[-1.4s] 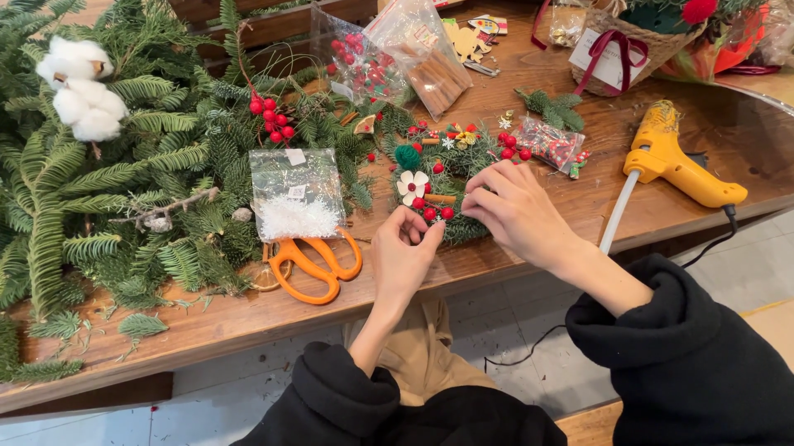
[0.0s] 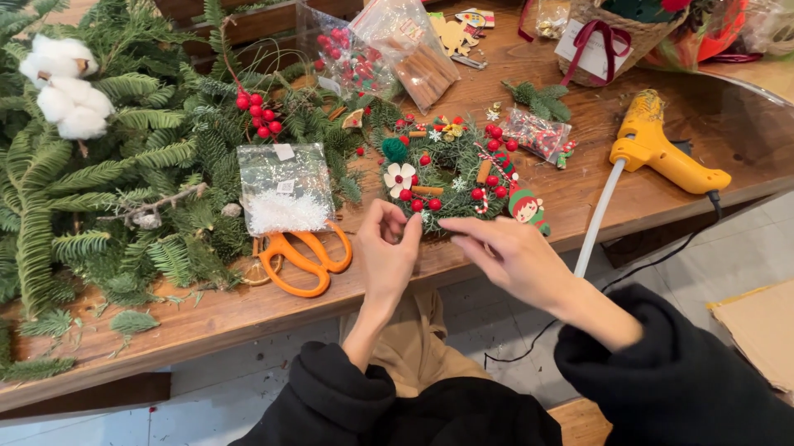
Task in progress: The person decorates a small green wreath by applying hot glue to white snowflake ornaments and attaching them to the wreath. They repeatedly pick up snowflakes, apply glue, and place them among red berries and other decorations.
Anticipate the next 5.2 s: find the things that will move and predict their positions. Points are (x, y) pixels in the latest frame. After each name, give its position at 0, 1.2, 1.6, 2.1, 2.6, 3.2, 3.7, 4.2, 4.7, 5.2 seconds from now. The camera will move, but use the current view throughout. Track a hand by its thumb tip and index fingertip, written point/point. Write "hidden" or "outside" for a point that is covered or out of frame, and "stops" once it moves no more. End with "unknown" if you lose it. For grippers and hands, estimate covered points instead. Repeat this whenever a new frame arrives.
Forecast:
left hand: (417, 217)/(405, 224) (315, 266)/(327, 279) (376, 192)/(387, 175) (438, 193)/(442, 197) (458, 154)/(463, 160) (520, 289)/(521, 289) (458, 156)/(434, 134) (449, 147)/(443, 155) (581, 250)/(588, 250) (516, 305)/(491, 353)
right hand: (460, 242)/(441, 227) (509, 272)/(513, 275) (566, 217)/(574, 201) (511, 220)/(511, 207) (476, 186)/(480, 185) (603, 281)/(591, 287) (467, 378)/(454, 413) (509, 309)/(484, 322) (514, 245)/(472, 255) (578, 144)/(563, 142)

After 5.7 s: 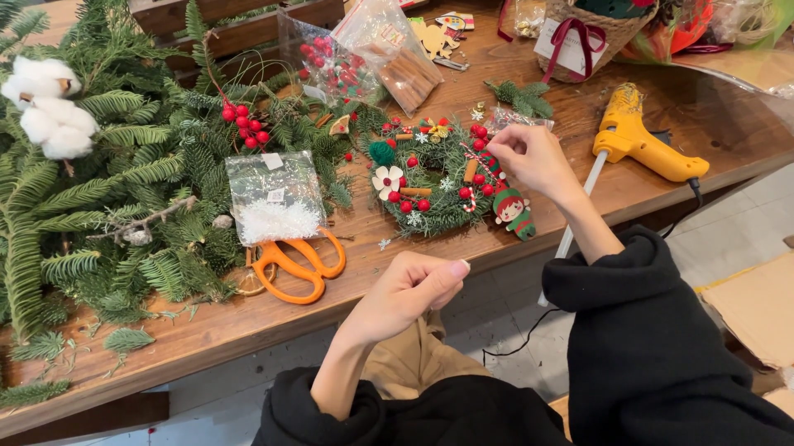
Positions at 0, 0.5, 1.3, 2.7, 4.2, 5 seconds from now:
left hand: (464, 264)/(426, 309) (426, 196)/(439, 174) (432, 129)/(447, 136) (451, 277)/(465, 287) (330, 276)/(350, 264) (239, 168)/(233, 167)
right hand: (491, 152)/(489, 148) (560, 172)/(544, 181) (470, 292)/(459, 298) (483, 296)/(464, 271) (535, 282)/(529, 273) (362, 278)/(358, 261)

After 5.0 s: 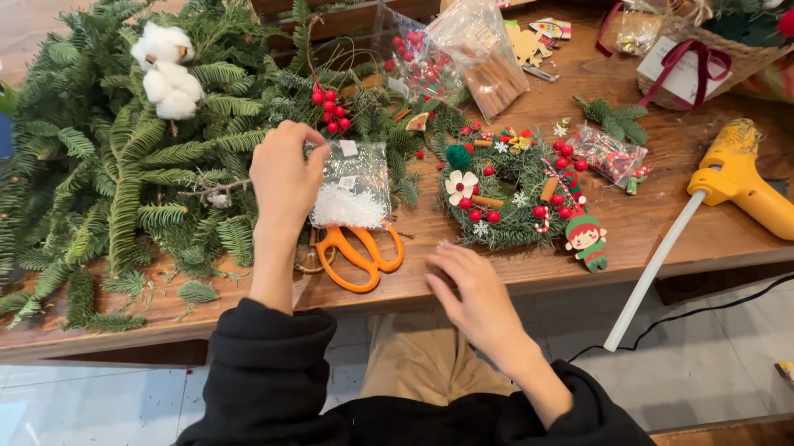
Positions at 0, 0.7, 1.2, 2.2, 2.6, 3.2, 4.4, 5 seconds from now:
clear bag of white snowflakes: (351, 185) (387, 221) (414, 297) (411, 281) (394, 275) (332, 211) (338, 216) (338, 216)
small white snowflake ornament: hidden hidden hidden hidden hidden (292, 160) (539, 307) hidden
left hand: (326, 149)/(321, 147) (341, 182)/(350, 179) (358, 260)/(384, 262) (404, 255)/(404, 264) (385, 224)/(387, 225) (282, 157)/(286, 160) (531, 305)/(533, 310) (520, 201)/(518, 204)
right hand: (428, 277)/(426, 260) (373, 283)/(435, 187) (426, 313)/(424, 272) (420, 305)/(433, 238) (393, 267)/(395, 244) (359, 208)/(373, 149) (549, 313)/(535, 310) (732, 241)/(736, 224)

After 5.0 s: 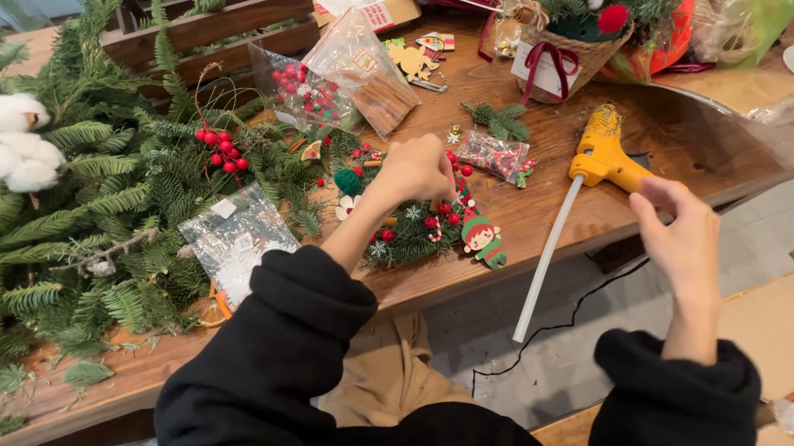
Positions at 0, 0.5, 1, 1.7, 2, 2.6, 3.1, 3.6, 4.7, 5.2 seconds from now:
yellow hot glue gun: (610, 161) (608, 154) (740, 129) (585, 268) (585, 268) (592, 269) (596, 276) (647, 181) (608, 151) (608, 151)
small white snowflake ornament: hidden hidden (424, 208) (447, 243) (444, 247) (446, 249) (446, 248) hidden (472, 157) (484, 172)
left hand: (450, 195)/(449, 199) (441, 194)/(444, 193) (423, 205)/(416, 215) (439, 249)/(426, 251) (434, 253)/(428, 254) (440, 253)/(428, 258) (441, 245)/(430, 248) (454, 178)/(451, 181) (467, 161)/(466, 156) (481, 172)/(480, 166)
right hand: (638, 200)/(640, 184) (612, 188)/(633, 140) (706, 175)/(702, 141) (587, 333)/(565, 317) (587, 330)/(561, 309) (587, 331)/(563, 314) (592, 336)/(555, 298) (638, 219)/(654, 191) (481, 171)/(476, 163) (560, 109)/(536, 121)

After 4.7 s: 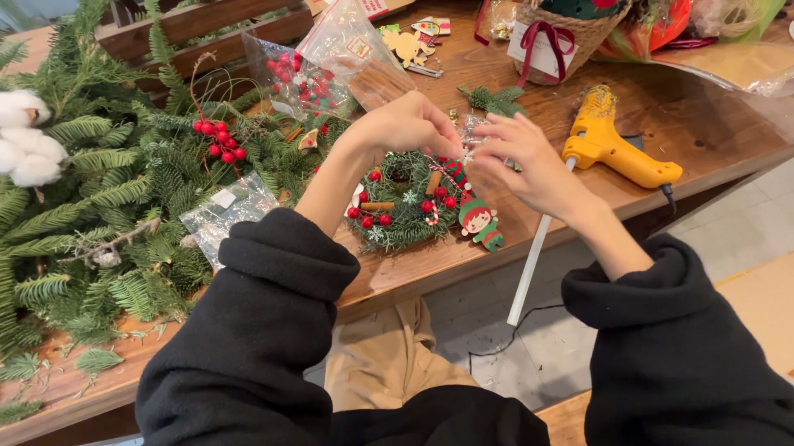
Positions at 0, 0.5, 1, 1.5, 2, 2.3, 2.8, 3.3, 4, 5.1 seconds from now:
small white snowflake ornament: (466, 151) (479, 166) (488, 171) (488, 183) (462, 184) (448, 185) hidden hidden hidden hidden
left hand: (461, 156)/(460, 150) (476, 167)/(475, 160) (484, 172)/(484, 166) (488, 185)/(489, 180) (447, 172)/(450, 168) (447, 179)/(446, 174) (443, 183)/(446, 168) (440, 175)/(448, 175) (440, 166)/(450, 173) (569, 200)/(599, 188)
right hand: (477, 165)/(472, 157) (554, 100)/(530, 113) (494, 160)/(484, 165) (547, 124)/(530, 129) (477, 183)/(463, 173) (465, 192)/(451, 183) (461, 196)/(446, 190) (460, 191)/(448, 189) (472, 169)/(468, 168) (692, 278)/(670, 284)

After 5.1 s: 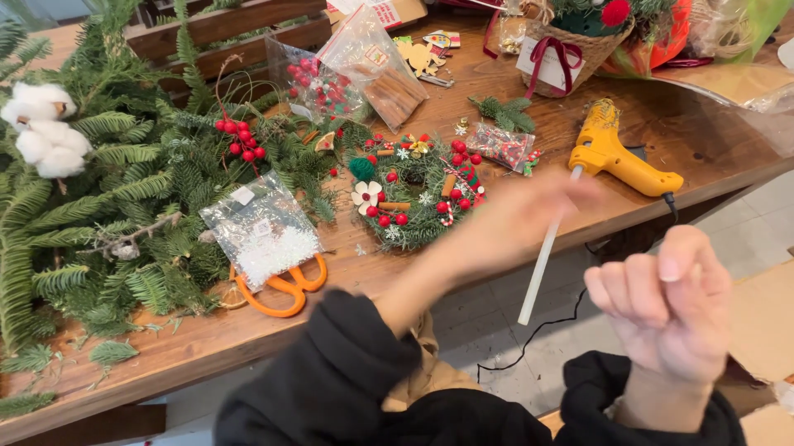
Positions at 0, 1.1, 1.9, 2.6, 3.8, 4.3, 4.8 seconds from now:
small decorated green wreath: (414, 191) (414, 191) (476, 146) (468, 145) (464, 167) (445, 177) (433, 196)
small white snowflake ornament: (392, 232) (392, 232) hidden hidden (433, 223) (439, 219) (426, 238)
left hand: (571, 205)/(598, 194) (362, 203)/(346, 198) (384, 179)/(394, 163) (376, 168)/(387, 156) (163, 216)/(185, 244) (243, 219)/(258, 215) (421, 298)/(436, 321)
right hand: (688, 275)/(667, 282) (521, 134)/(491, 155) (557, 123)/(552, 101) (514, 123)/(528, 86) (499, 157)/(507, 106) (475, 150)/(480, 116) (456, 319)/(454, 297)

